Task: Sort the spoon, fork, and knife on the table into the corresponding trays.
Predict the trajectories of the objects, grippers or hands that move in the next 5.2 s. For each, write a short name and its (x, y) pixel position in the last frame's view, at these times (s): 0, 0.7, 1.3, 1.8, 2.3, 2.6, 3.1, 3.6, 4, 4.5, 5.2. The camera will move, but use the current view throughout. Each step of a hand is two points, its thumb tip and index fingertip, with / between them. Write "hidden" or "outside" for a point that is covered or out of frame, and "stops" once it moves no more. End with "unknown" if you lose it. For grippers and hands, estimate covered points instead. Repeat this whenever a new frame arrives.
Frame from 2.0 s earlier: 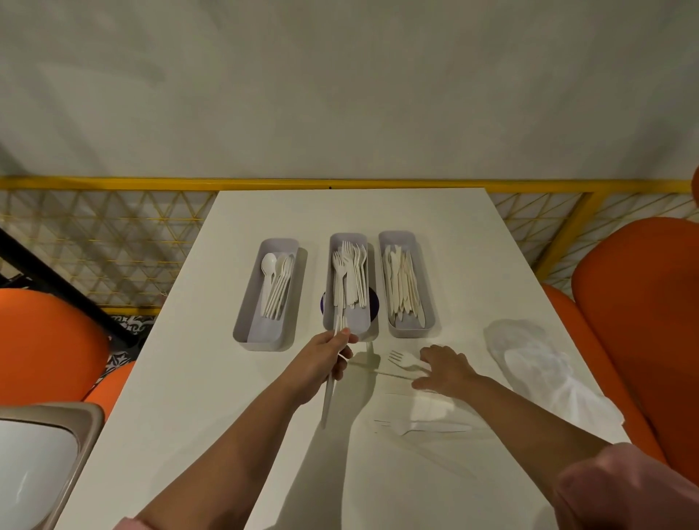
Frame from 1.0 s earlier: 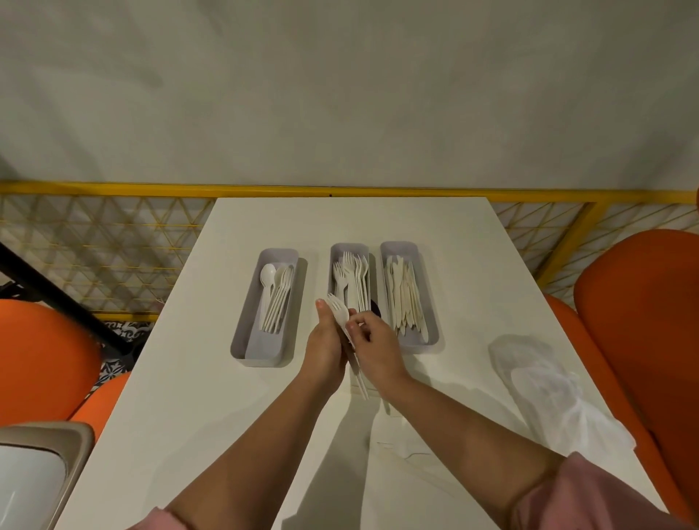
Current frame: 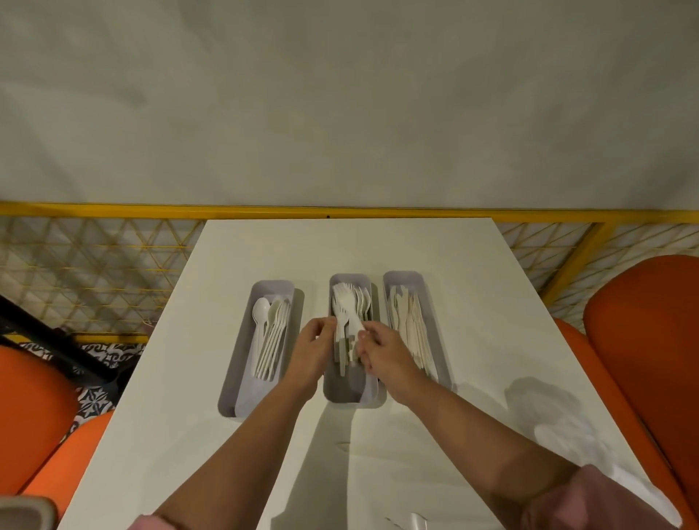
white plastic fork: (355, 322) (350, 324) (348, 325) (346, 333) hidden hidden hidden hidden hidden hidden hidden
white plastic knife: (401, 452) (401, 452) (401, 452) (401, 452) (401, 452) (401, 452) (373, 435) (353, 422) (362, 429) (367, 434) (363, 440)
white plastic knife: hidden hidden hidden hidden (446, 445) (446, 445) (446, 445) (447, 459) (404, 434) (374, 455) (366, 462)
left hand: (333, 317)/(340, 321) (328, 361)/(328, 330) (334, 356)/(335, 343) (379, 427)/(386, 423) (373, 440)/(372, 441) (368, 449)/(368, 450) (358, 443)/(362, 445) (355, 440)/(361, 449) (371, 417)/(384, 440) (374, 426)/(388, 449) (367, 435)/(380, 455)
right hand: (359, 330)/(351, 326) (352, 332)/(350, 311) (353, 349)/(349, 348) (424, 427)/(421, 431) (449, 447)/(445, 429) (453, 443)/(448, 429) (453, 481)/(444, 451) (452, 470)/(445, 447) (397, 437)/(392, 444) (394, 470)/(394, 465) (438, 524)/(428, 496)

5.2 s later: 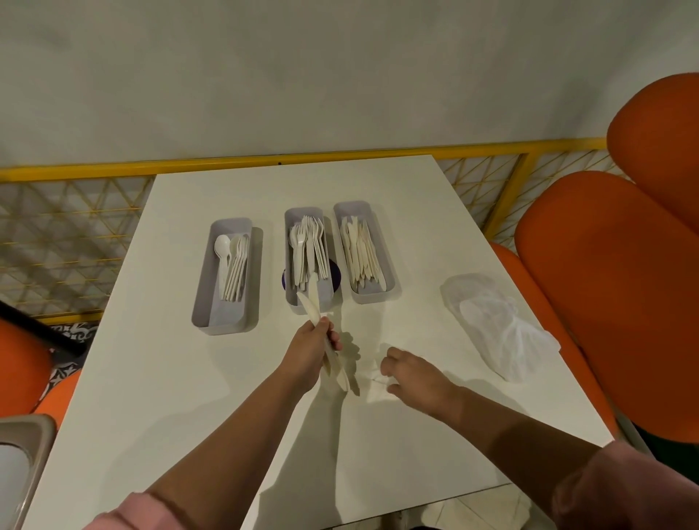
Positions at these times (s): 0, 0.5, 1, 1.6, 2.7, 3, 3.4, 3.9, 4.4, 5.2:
white plastic knife: (318, 314) (312, 317) (323, 319) (336, 322) (335, 316) (346, 297) (344, 269) (360, 247) stops
white plastic knife: (325, 340) (319, 341) (324, 336) (341, 334) (336, 322) (347, 303) (343, 275) (361, 249) stops
white plastic knife: (388, 366) (389, 368) (380, 336) (338, 323) (334, 313) (346, 298) (347, 272) (363, 247) stops
white plastic knife: (388, 396) (388, 396) (388, 396) (403, 369) (372, 314) (351, 302) (351, 272) (366, 246) stops
left hand: (324, 319)/(335, 330) (317, 321)/(328, 332) (332, 309)/(337, 324) (341, 310)/(349, 319) (337, 292)/(346, 306) (348, 279)/(372, 287) (341, 255)/(353, 265) (356, 278)/(350, 257) (359, 287)/(350, 261) (349, 290)/(344, 275)
right hand: (386, 377)/(378, 362) (386, 377)/(384, 368) (367, 338)/(375, 339) (407, 369)/(404, 375) (373, 326)/(376, 317) (348, 300)/(346, 293) (340, 282)/(338, 272) (370, 254)/(368, 251) (366, 260)/(367, 251) (387, 372)/(377, 355)

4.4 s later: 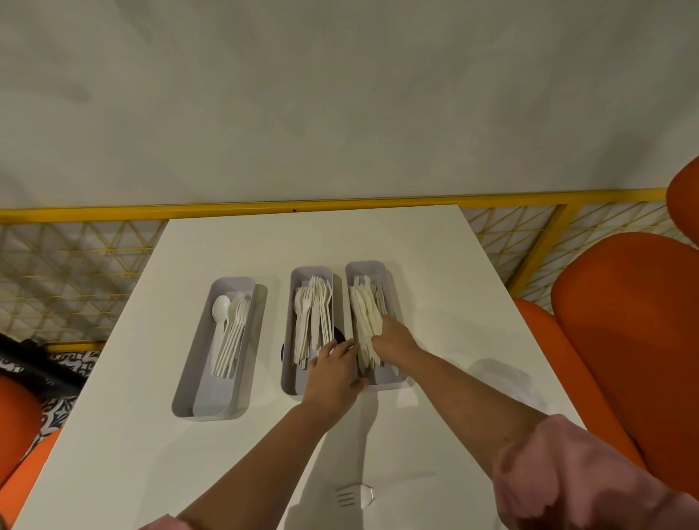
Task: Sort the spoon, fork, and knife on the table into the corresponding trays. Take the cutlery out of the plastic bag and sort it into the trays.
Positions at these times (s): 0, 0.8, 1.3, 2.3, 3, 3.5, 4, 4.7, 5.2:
white plastic fork: (384, 490) (384, 490) (369, 450) (311, 326) (305, 318) (304, 317) (302, 327) hidden hidden
white plastic bag of cutlery: (511, 391) (511, 391) (511, 391) (511, 391) (511, 391) (511, 391) (511, 391) (518, 414) (466, 446)
left hand: (366, 374)/(358, 338) (353, 382)/(349, 360) (312, 386)/(312, 380) (317, 345)/(321, 334) (297, 333)/(293, 314) (305, 333)/(298, 313) (368, 348)/(368, 330) (371, 404)/(370, 382) (363, 443)/(362, 407)
right hand: (376, 338)/(379, 324) (394, 496)/(382, 466) (376, 465)/(379, 461) (309, 332)/(316, 334) (323, 323)/(313, 310) (319, 329)/(315, 319) (427, 350)/(431, 336) (494, 449)/(531, 378) (443, 505)/(444, 413)

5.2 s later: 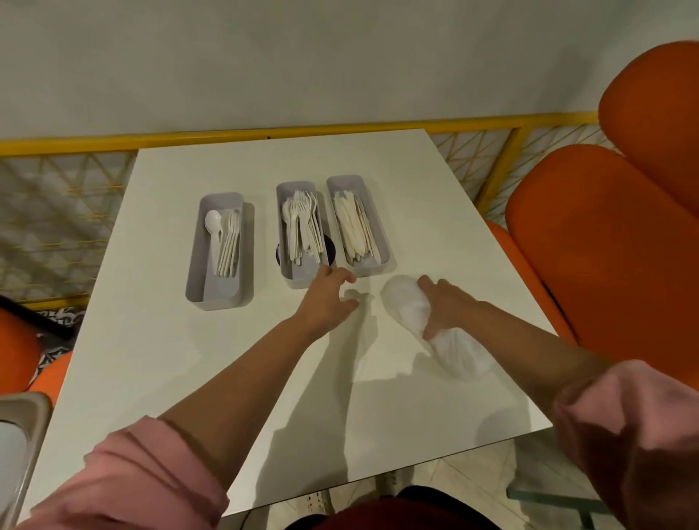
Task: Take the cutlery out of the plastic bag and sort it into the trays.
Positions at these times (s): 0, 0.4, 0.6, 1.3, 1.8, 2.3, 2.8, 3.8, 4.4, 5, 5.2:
white plastic bag of cutlery: (437, 326) (368, 334) (352, 328) (341, 318) (338, 310) (336, 299) (333, 297) (330, 304) (327, 292) (322, 302) (316, 303)
left hand: (358, 299)/(355, 276) (345, 325)/(343, 281) (332, 321)/(326, 293) (348, 307)/(335, 312) (342, 299)/(343, 292) (348, 290)/(356, 274) (340, 278)/(338, 278) (303, 258)/(282, 259) (274, 296)/(273, 247) (289, 323)/(281, 286) (265, 308)/(249, 287)
right hand: (422, 341)/(420, 282) (347, 344)/(334, 279) (337, 327)/(317, 285) (335, 268)/(317, 252) (364, 264)/(361, 271) (345, 289)/(338, 262) (350, 270)/(348, 276) (362, 242)/(353, 284) (363, 290)/(365, 269) (366, 256)/(357, 257) (356, 244)/(343, 251)

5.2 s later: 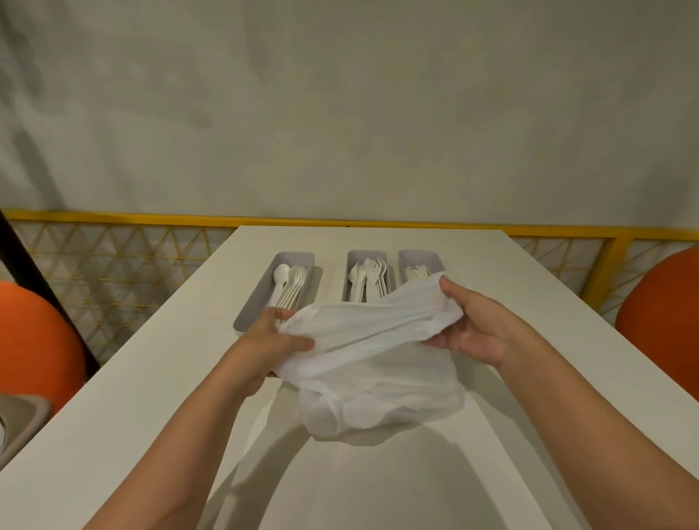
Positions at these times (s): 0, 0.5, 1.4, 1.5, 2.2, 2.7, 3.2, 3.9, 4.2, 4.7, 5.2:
white plastic bag of cutlery: (374, 366) (378, 362) (383, 373) (386, 370) (385, 392) (387, 398) (387, 397) (390, 355) stops
white plastic fork: hidden hidden hidden hidden hidden hidden (382, 307) (400, 260) (389, 249) (421, 262) (426, 249)
white plastic fork: hidden hidden hidden hidden hidden hidden (394, 315) (410, 271) (417, 267) (443, 259) (435, 250)
white plastic spoon: hidden hidden hidden hidden (380, 368) (386, 355) (398, 303) (414, 271) (425, 268) (439, 264) (444, 257)
white plastic spoon: hidden hidden hidden hidden hidden hidden (402, 313) (413, 279) (421, 278) (432, 280) (437, 275)
left hand: (314, 342)/(302, 318) (288, 330)/(302, 326) (298, 324)/(313, 318) (292, 312)/(293, 292) (346, 405)/(343, 325) (344, 393)/(341, 334) (356, 387)/(350, 345) (388, 231)/(393, 249) (378, 230)/(385, 237) (432, 268)/(422, 247) (436, 247)/(429, 251)
right hand: (433, 281)/(415, 292) (419, 314)/(406, 316) (449, 331)/(442, 333) (449, 328)/(448, 315) (366, 384)/(362, 341) (368, 386)/(363, 357) (365, 291)/(366, 304) (382, 244)/(374, 256) (397, 239)/(386, 251) (423, 229)/(408, 243) (438, 229)/(420, 235)

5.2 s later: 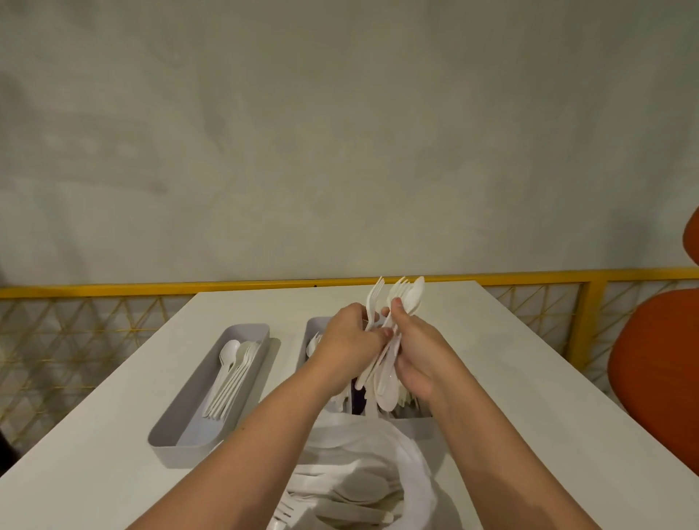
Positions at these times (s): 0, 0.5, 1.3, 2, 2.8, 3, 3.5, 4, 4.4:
white plastic fork: (369, 333) (312, 320) (317, 367) (312, 376) stops
white plastic fork: (380, 334) (321, 330) (322, 370) (319, 376) stops
white plastic spoon: (399, 333) (418, 328) (409, 326) (401, 324) (264, 271) (222, 337) (220, 374) stops
white plastic spoon: (393, 355) (419, 355) (417, 356) (408, 368) (397, 375) (383, 359) (373, 358) (377, 344) (363, 314)
white plastic knife: hidden (412, 349) (403, 343) (398, 357) (379, 358) (368, 337) (366, 338) (380, 325) (395, 322)
left hand: (388, 322)/(381, 327) (326, 314)/(329, 310) (328, 345)/(315, 332) (387, 280)/(391, 277) (272, 258)/(279, 262) (229, 330)/(237, 334) (231, 369)/(220, 360) (371, 333)/(357, 355) (323, 334)/(328, 337)
right hand: (390, 301)/(369, 310) (401, 306)/(398, 309) (385, 306)/(380, 307) (366, 327)/(358, 328) (354, 334)/(340, 333) (349, 323)/(337, 317) (350, 327)/(335, 319) (365, 305)/(355, 303) (382, 295)/(374, 295)

